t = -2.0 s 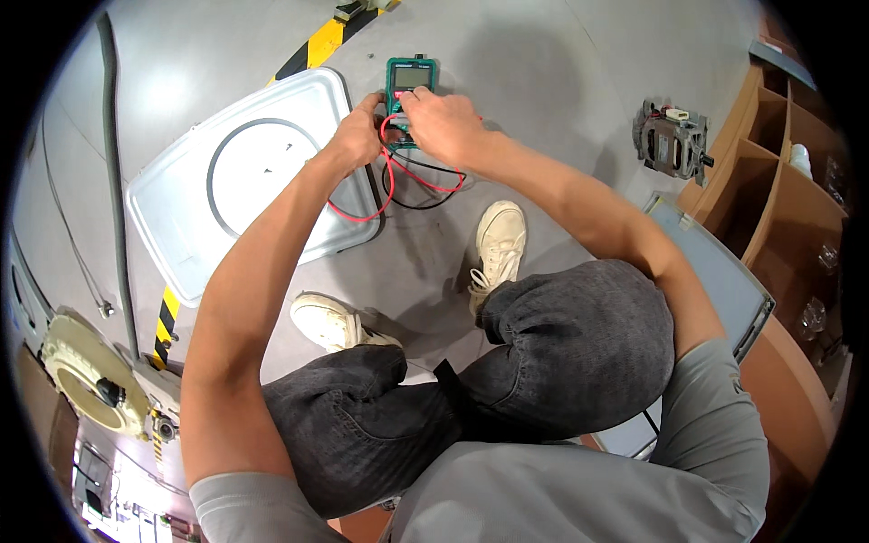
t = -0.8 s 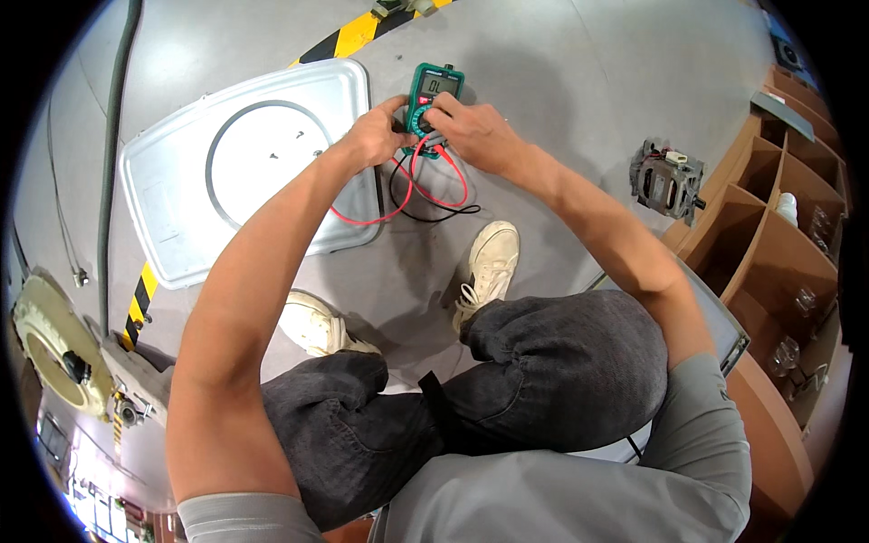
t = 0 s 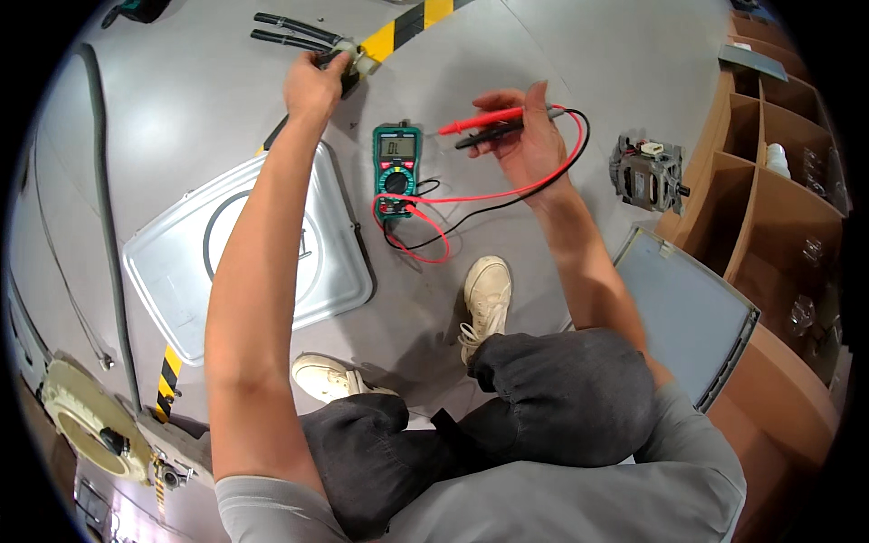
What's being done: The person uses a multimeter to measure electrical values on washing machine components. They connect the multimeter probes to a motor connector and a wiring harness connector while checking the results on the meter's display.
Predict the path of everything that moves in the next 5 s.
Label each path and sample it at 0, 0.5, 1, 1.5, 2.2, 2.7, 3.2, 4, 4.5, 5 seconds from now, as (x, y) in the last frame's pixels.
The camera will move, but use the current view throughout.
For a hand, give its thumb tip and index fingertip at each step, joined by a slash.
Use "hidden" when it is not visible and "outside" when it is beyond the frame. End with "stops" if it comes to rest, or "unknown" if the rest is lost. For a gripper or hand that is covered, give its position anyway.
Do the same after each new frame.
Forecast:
red and black test probes: (500, 125) (475, 109) (466, 116) (436, 118) (479, 99) (479, 101) (477, 102) (477, 106) (476, 109) (477, 121)
inlet valve with two black hoses: (339, 53) (328, 80) (344, 102) (331, 104) (388, 95) (399, 98) (403, 99) (408, 101) (409, 104) (417, 104)
left hand: (348, 52)/(319, 58) (328, 92)/(308, 83) (341, 112)/(328, 96) (324, 113)/(317, 87) (370, 115)/(404, 43) (376, 113)/(424, 44) (365, 115)/(411, 58) (372, 118)/(411, 67) (369, 120)/(411, 73) (392, 121)/(427, 68)
right hand: (542, 82)/(481, 103) (486, 93)/(457, 89) (465, 100)/(440, 98) (433, 103)/(409, 99) (462, 82)/(440, 82) (462, 87)/(442, 87) (454, 94)/(441, 92) (446, 97)/(445, 101) (449, 98)/(446, 103) (448, 107)/(450, 105)

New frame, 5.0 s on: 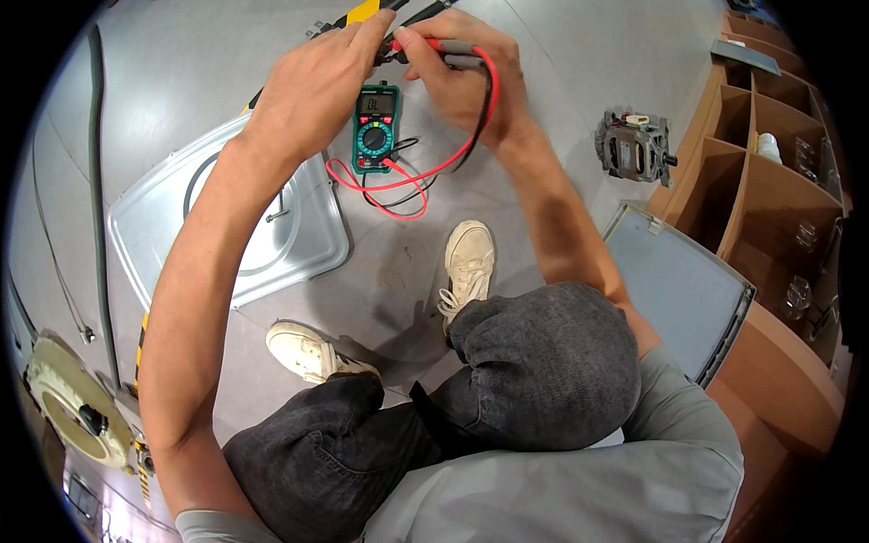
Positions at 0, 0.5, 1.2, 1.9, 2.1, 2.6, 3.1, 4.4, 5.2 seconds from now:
red and black test probes: (434, 52) (476, 32) (473, 38) (467, 36) (463, 41) (459, 49) (457, 45) (431, 33) (390, 94)
inlet valve with two black hoses: (382, 46) (359, 45) (377, 56) (399, 61) (399, 62) (395, 58) (397, 58) (383, 57) (324, 55)
left hand: (358, 64)/(390, 13) (346, 64)/(367, 11) (357, 78)/(400, 9) (370, 84)/(424, 12) (372, 83)/(425, 11) (366, 81)/(412, 11) (369, 81)/(415, 15) (367, 67)/outside (309, 84)/(326, 21)
right hand: (406, 39)/(409, 40) (438, 25)/(429, 15) (436, 20)/(427, 33) (450, 26)/(438, 17) (447, 35)/(431, 8) (430, 33)/(433, 49) (428, 36)/(430, 43) (410, 23)/(420, 38) (402, 106)/(396, 90)

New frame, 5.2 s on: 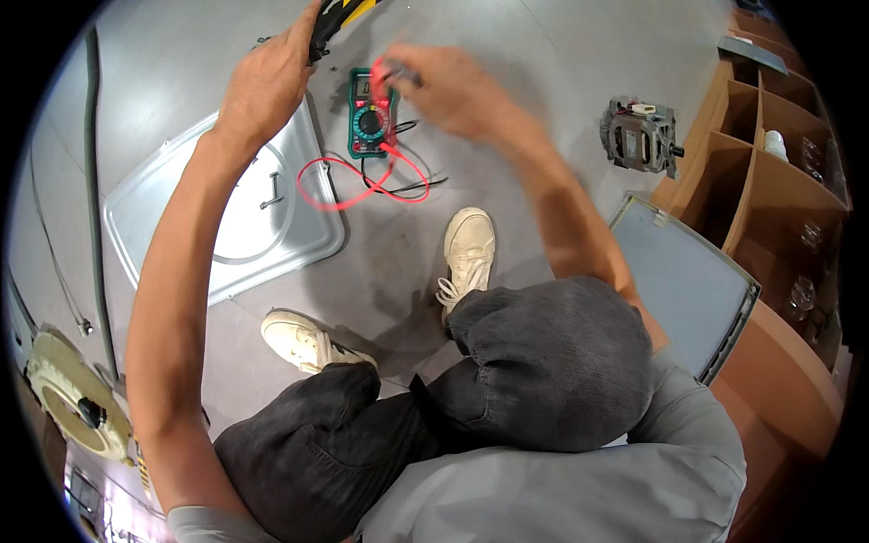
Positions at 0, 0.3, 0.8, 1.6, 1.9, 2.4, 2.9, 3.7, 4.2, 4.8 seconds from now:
red and black test probes: (391, 73) (379, 137) (374, 143) (446, 40) (447, 48) (440, 55) (439, 53) (436, 53) (441, 42) (441, 35)
inlet valve with two black hoses: (322, 34) (318, 32) (312, 34) (367, 66) (371, 73) (374, 73) (373, 74) (375, 74) (381, 65) (382, 56)
left hand: (306, 64)/outside (302, 66)/(309, 10) (300, 56)/(303, 7) (338, 89)/(369, 9) (345, 85)/(382, 5) (348, 83)/(388, 4) (347, 81)/(392, 7) (348, 81)/(401, 9) (355, 75)/(405, 15) (359, 70)/(400, 11)
right hand: (403, 86)/(397, 69) (386, 137)/(380, 123) (382, 130)/(383, 127) (412, 26)/(408, 33) (412, 44)/(412, 44) (404, 50)/(407, 49) (407, 47)/(411, 47) (410, 46)/(413, 43) (408, 27)/(413, 41) (411, 22)/(420, 40)

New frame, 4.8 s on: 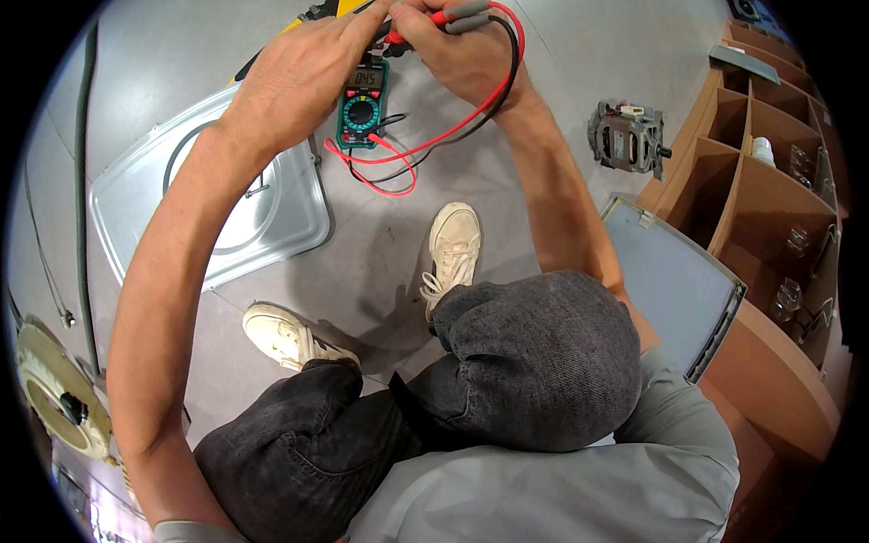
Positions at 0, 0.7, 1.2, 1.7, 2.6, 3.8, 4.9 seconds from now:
green digital multimeter: (363, 103) (363, 103) (363, 103) (363, 103) (363, 103) (363, 103) (381, 87)
red and black test probes: (434, 24) (434, 25) (436, 25) (438, 26) (455, 25) (372, 141) (450, 92)
inlet valve with two black hoses: (375, 45) (375, 45) (376, 44) (376, 44) (364, 31) (285, 14) (269, 26)
left hand: (351, 58)/(395, 1) (347, 60)/(394, 2) (347, 60)/(396, 2) (345, 62)/(397, 3) (337, 55)/outside (278, 35)/outside (420, 88)/(385, 101)
right hand: (406, 11)/(413, 29) (405, 11)/(412, 22) (405, 10)/(413, 24) (408, 12)/(410, 25) outside/(419, 17) (376, 126)/(375, 119) (421, 81)/(422, 83)

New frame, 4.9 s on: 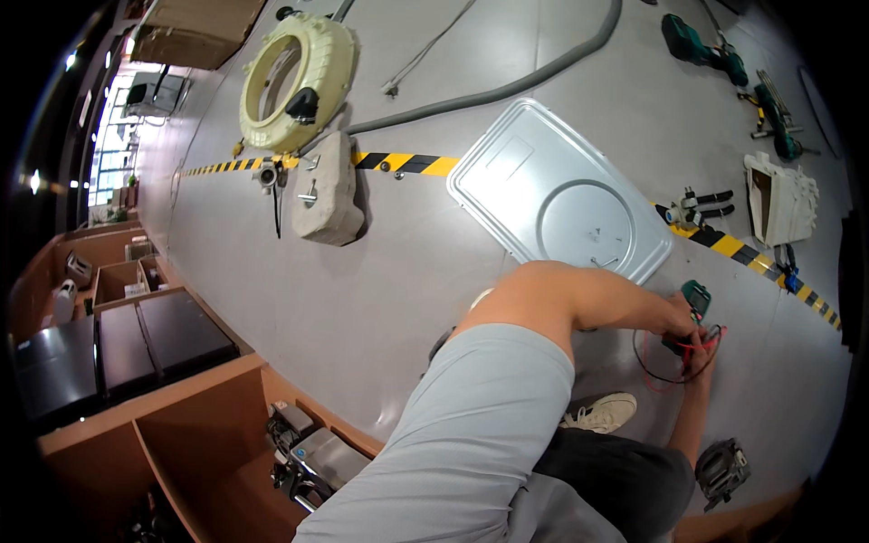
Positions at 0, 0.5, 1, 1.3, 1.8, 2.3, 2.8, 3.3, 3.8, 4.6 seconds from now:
green digital multimeter: (690, 310) (783, 298) (836, 226) (839, 267) (792, 228) (722, 139) (720, 150) (722, 147) (719, 153) (716, 159)
red and black test probes: (698, 346) (791, 349) (786, 387) (774, 437) (669, 387) (621, 395) (646, 402) (629, 387) (625, 366) (628, 372)
left hand: (699, 332)/(678, 313) (790, 307)/(779, 293) (843, 255)/(828, 209) (839, 283)/(827, 244) (799, 220)/(787, 221) (726, 114)/(722, 131) (725, 132)/(721, 148) (740, 135)/(736, 144) (734, 144)/(725, 146) (733, 147)/(725, 151)
right hand: (696, 325)/(694, 325) (790, 330)/(792, 316) unknown

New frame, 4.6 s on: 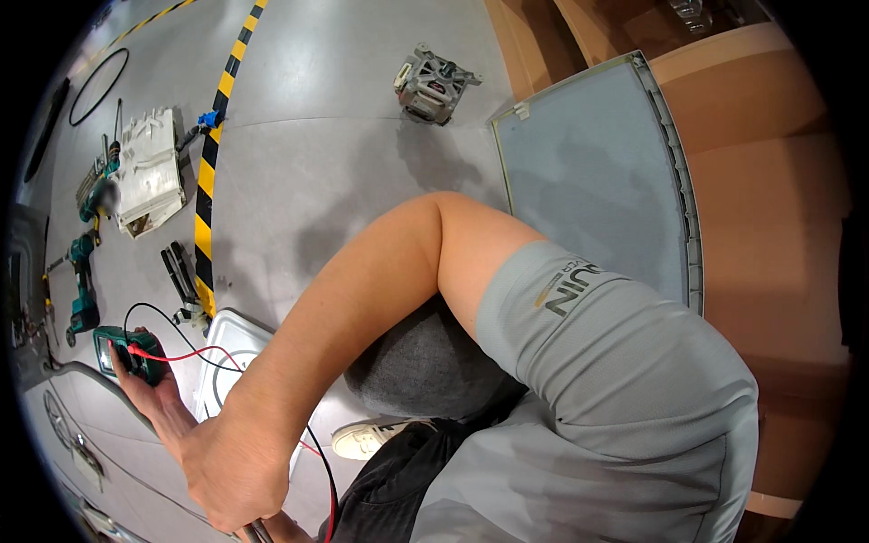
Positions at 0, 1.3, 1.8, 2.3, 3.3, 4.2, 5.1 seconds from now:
green digital multimeter: (130, 354) (135, 349) (136, 348) (178, 312) (260, 292) stops
red and black test probes: (257, 532) (256, 531) (258, 533) (218, 345) (302, 271) (296, 258) (295, 265)
grey metal electric motor: (433, 84) (433, 84) (433, 84) (433, 84) (433, 84) (433, 82) (434, 104)
left hand: (113, 345)/(122, 333) (117, 338)/(128, 327) (118, 338)/(128, 327) (174, 306)/(187, 298) (290, 270)/(304, 276) (290, 273)/(301, 291) (286, 278)/(298, 298)
right hand: (258, 502)/(241, 492) (262, 504)/(238, 490) (258, 504)/(237, 490) (237, 330)/(231, 320) (311, 270)/(304, 258) (410, 91)/(474, 83) (453, 122)/(471, 76)

